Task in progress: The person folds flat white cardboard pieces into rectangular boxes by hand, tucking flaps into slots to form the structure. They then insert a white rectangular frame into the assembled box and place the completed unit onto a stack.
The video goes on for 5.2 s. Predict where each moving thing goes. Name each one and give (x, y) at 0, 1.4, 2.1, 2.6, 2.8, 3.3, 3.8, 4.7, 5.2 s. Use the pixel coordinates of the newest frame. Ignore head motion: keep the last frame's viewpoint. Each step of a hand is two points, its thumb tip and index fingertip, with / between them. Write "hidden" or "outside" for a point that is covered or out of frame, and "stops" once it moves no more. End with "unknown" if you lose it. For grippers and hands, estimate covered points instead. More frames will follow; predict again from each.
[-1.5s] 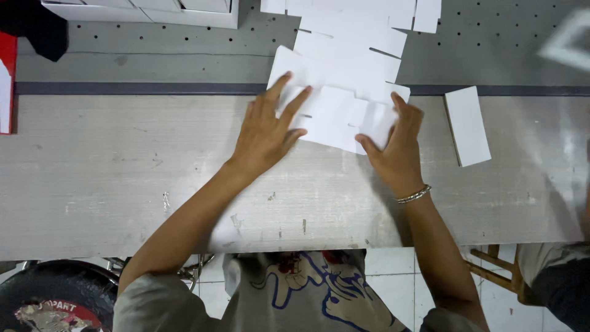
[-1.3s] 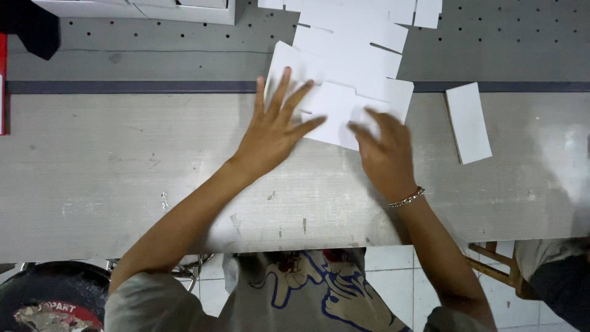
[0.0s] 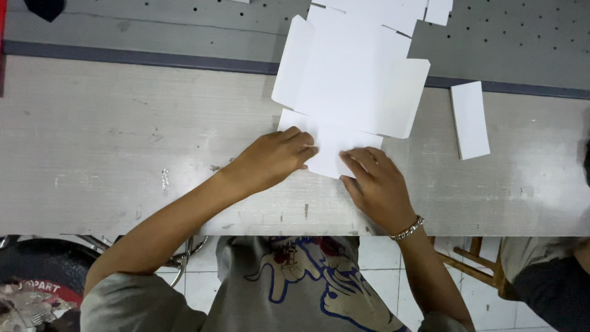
white cardboard box blank: (350, 81) (348, 64) (346, 54) (346, 52) (343, 60) (358, 112) (356, 127) (357, 131) (359, 132)
left hand: (302, 164)/(309, 153) (327, 143)/(329, 122) (328, 101)/(334, 81) (343, 115)/(345, 73) (325, 109)/(330, 111) (299, 153)/(306, 139) (286, 150)/(290, 142) (293, 133)/(283, 91) (302, 143)/(293, 96)
right hand: (344, 174)/(339, 157) (340, 154)/(341, 124) (348, 108)/(353, 70) (342, 106)/(345, 70) (360, 127)/(359, 100) (310, 175)/(303, 150) (314, 159)/(306, 142) (307, 130)/(304, 111) (302, 137)/(312, 105)

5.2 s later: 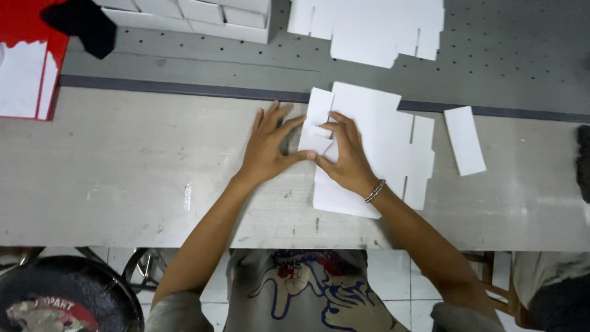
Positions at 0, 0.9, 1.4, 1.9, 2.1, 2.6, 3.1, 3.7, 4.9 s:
white cardboard box blank: (364, 149) (346, 114) (318, 155) (318, 153) (319, 152) (319, 153) (323, 155) (318, 155) (325, 150)
left hand: (314, 159)/(305, 119) (342, 177)/(335, 176) (358, 166)/(366, 161) (349, 173)/(355, 168) (350, 172)/(357, 167) (350, 177)/(358, 165) (342, 166)/(346, 119) (287, 236)/(286, 175) (303, 218)/(314, 197)
right hand: (313, 155)/(321, 126) (345, 179)/(340, 169) (368, 206)/(365, 175) (373, 181)/(366, 176) (375, 180)/(367, 173) (367, 165)/(369, 166) (363, 182)/(396, 147) (324, 239)/(333, 152) (354, 219)/(346, 186)

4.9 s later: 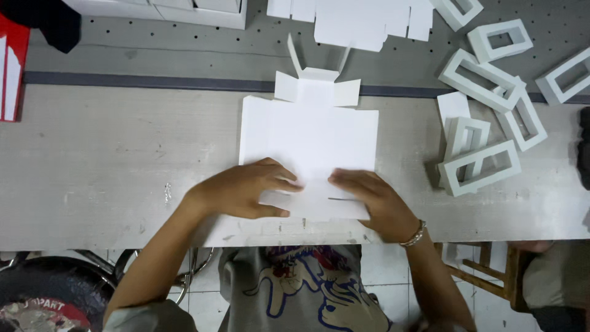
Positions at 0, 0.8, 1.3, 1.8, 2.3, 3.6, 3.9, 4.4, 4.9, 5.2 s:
white cardboard box blank: (310, 143) (316, 131) (308, 132) (311, 115) (309, 117) (304, 105) (303, 100) (302, 101) stops
white rectangular foam frame: (480, 168) (588, 89) (557, 134) stops
white rectangular foam frame: (467, 146) (550, 97) (541, 98) stops
left hand: (286, 215)/(299, 193) (282, 208)/(299, 193) (280, 205)/(301, 191) (285, 149)/(256, 99) (307, 195)/(310, 158) (285, 163)/(290, 150) (290, 164)/(300, 152) (295, 165)/(301, 144) (289, 145)/(295, 136) (291, 134)/(300, 113)
right hand: (342, 213)/(332, 180) (505, 116)/(564, 88) (348, 212)/(332, 184) (342, 152)/(350, 128) (322, 184)/(316, 153) (323, 165)/(328, 158) (315, 156)/(315, 148) (312, 170)/(311, 141) (317, 141)/(317, 136) (313, 132)/(309, 108)

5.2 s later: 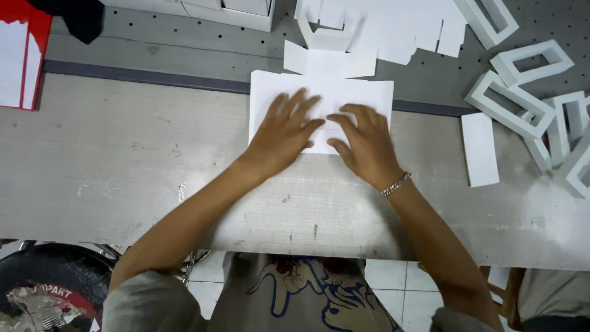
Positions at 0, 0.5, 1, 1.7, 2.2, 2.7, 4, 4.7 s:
white cardboard box blank: (321, 106) (323, 104) (362, 143) (351, 137) (353, 138) (355, 135) (318, 85) (367, 134)
left hand: (310, 143)/(321, 121) (327, 151)/(328, 115) (320, 176)/(325, 159) (299, 171)/(299, 167) (297, 161)/(286, 157) (311, 144)/(291, 125) (283, 120)/(276, 112) (355, 260)/(355, 254)
right hand: (332, 141)/(331, 117) (325, 145)/(326, 112) (321, 181)/(315, 177) (327, 189)/(311, 166) (312, 159)/(319, 156) (312, 149)/(302, 118) (374, 141)/(361, 128) (392, 190)/(373, 177)

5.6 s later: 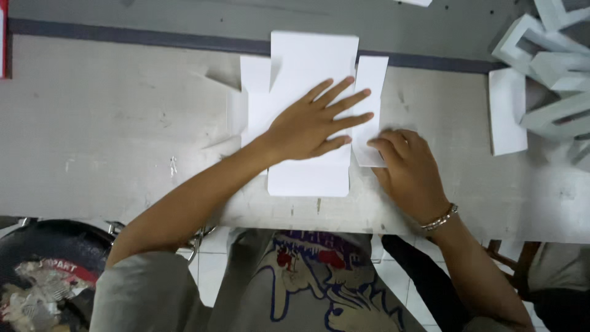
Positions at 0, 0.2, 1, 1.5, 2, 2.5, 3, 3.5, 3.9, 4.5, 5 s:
white cardboard box blank: (312, 114) (311, 108) (307, 105) (310, 105) (300, 108) (301, 105) (302, 106) (303, 101) (302, 100) stops
left hand: (351, 136)/(371, 112) (351, 137)/(371, 106) (349, 155)/(365, 135) (357, 156)/(374, 123) (236, 179)/(234, 149) (247, 140)/(254, 136) (273, 124)/(289, 120) (280, 125)/(288, 121) (283, 122)/(286, 121) (282, 122)/(290, 123) (275, 133)/(284, 125)
right hand: (370, 155)/(371, 142) (368, 134)/(388, 143) (368, 108)/(364, 77) (368, 108)/(386, 67) (367, 128)/(360, 125) (329, 128)/(326, 126) (321, 130)/(321, 127) (319, 121)/(327, 122) (316, 122)/(324, 124) (318, 122)/(315, 123) (314, 169)/(314, 123)

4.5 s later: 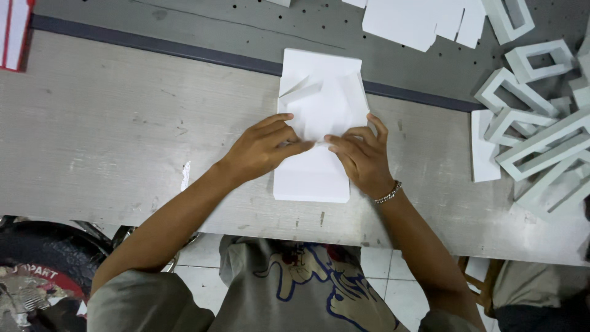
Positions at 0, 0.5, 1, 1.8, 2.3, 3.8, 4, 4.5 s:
white cardboard box blank: (319, 124) (318, 127) (319, 125) (329, 102) (331, 108) (325, 120) stops
left hand: (301, 143)/(309, 145) (294, 152)/(303, 146) (271, 161)/(304, 147) (298, 148)/(310, 132) (297, 159)/(304, 151) (298, 140)/(303, 141) (298, 141)/(304, 142) (291, 148)/(301, 145)
right hand: (331, 145)/(329, 146) (327, 188)/(329, 146) (348, 195)/(326, 150) (351, 142)/(353, 133) (352, 153)/(345, 146) (338, 143)/(329, 139) (336, 145)/(331, 143) (333, 144)/(332, 143)

